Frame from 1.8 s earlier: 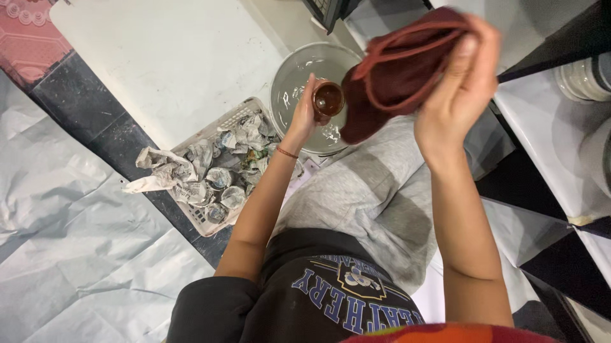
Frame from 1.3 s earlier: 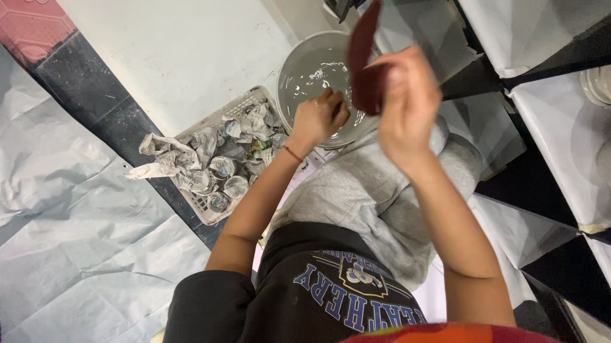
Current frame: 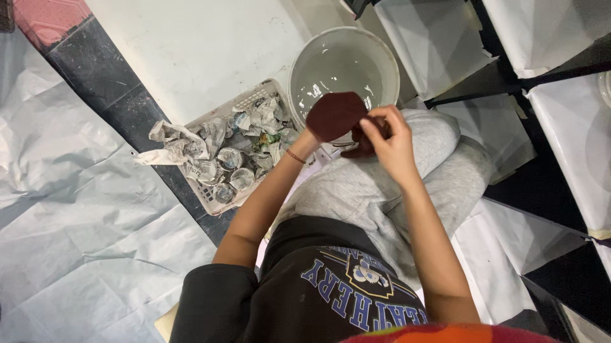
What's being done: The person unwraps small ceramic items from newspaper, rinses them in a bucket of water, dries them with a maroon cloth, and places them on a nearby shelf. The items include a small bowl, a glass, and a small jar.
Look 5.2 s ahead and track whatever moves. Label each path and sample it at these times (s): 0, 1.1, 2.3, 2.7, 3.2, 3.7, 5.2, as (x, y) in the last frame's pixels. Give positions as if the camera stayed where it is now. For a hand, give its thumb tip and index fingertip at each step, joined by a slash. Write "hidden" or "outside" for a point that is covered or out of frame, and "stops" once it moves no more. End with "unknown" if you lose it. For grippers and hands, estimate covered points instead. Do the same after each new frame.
maroon cloth: (340, 118) (358, 121) (370, 143) (375, 135) (357, 151) (360, 140) (403, 158)
left hand: (354, 117)/(357, 105) (329, 91)/(375, 99) (380, 108)/(377, 113) (380, 115)/(381, 117) (368, 124)/(368, 131) (356, 117)/(363, 108) (340, 97)/(346, 108)
right hand: (364, 124)/(368, 119) (378, 126)/(373, 95) (384, 142)/(386, 117) (382, 135)/(390, 114) (381, 135)/(374, 117) (376, 133)/(380, 123) (430, 159)/(438, 156)

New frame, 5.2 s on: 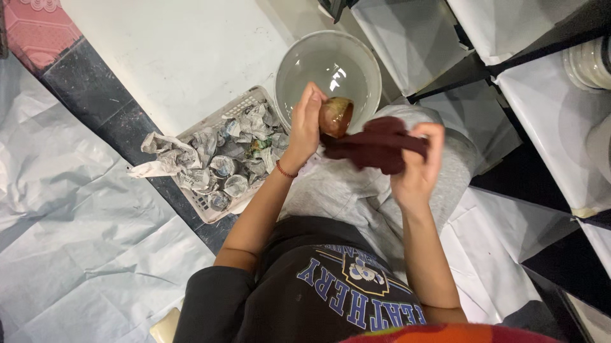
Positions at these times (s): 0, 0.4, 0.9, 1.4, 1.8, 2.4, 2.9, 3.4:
small brown glazed ceramic cup: (335, 116) (334, 156) (334, 143) (342, 155) (365, 168) (382, 189) (424, 207) (484, 283)
maroon cloth: (378, 146) (345, 120) (362, 146) (362, 170) (391, 196) (400, 180) (428, 201) (463, 267)
left hand: (315, 94)/(323, 104) (318, 137)/(335, 121) (328, 114)/(337, 125) (322, 119)/(327, 125) (342, 137)/(348, 136) (371, 141)/(378, 147) (397, 187)/(430, 158) (428, 238)/(497, 231)
right hand: (404, 144)/(411, 141) (351, 134)/(350, 114) (357, 156)/(354, 140) (348, 166)/(346, 157) (385, 168)/(364, 158) (379, 188)/(398, 158) (403, 205)/(427, 183) (459, 253)/(473, 242)

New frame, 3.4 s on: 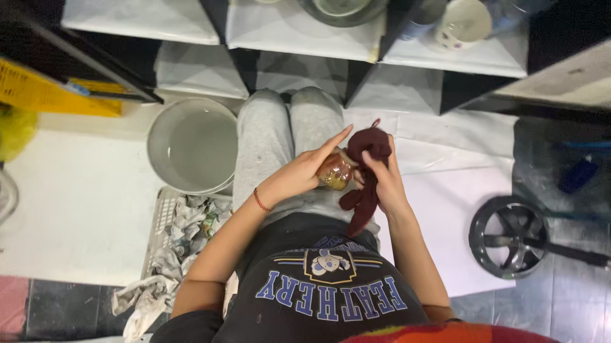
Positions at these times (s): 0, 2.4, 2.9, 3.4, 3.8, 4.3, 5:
small brown glazed ceramic cup: (335, 171) hidden (472, 19) hidden hidden hidden hidden
maroon cloth: (367, 167) hidden (311, 109) (204, 43) (206, 73) stops
left hand: (327, 171)/(349, 124) (456, 61)/(447, 48) (293, 101)/(288, 84) unknown

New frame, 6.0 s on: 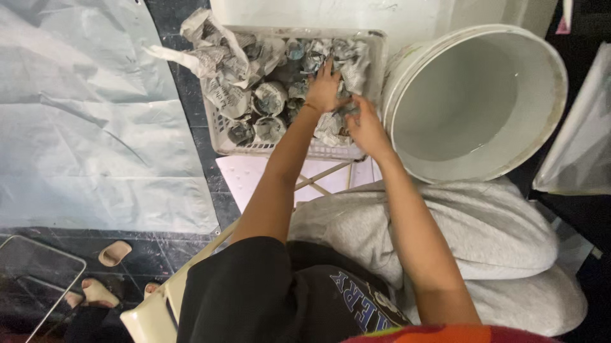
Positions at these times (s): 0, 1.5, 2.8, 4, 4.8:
small newspaper-wrapped item: (269, 129) (265, 125) (372, 114) (338, 110) (346, 143)
left hand: (348, 97)/(336, 72) (276, 132)/(274, 123) (345, 151)/(325, 111) (323, 97)/(315, 80) (296, 98)/(323, 97)
right hand: (348, 118)/(354, 96) (330, 132)/(326, 123) (355, 121)/(372, 96) (334, 144)/(333, 138) (374, 100)/(366, 94)

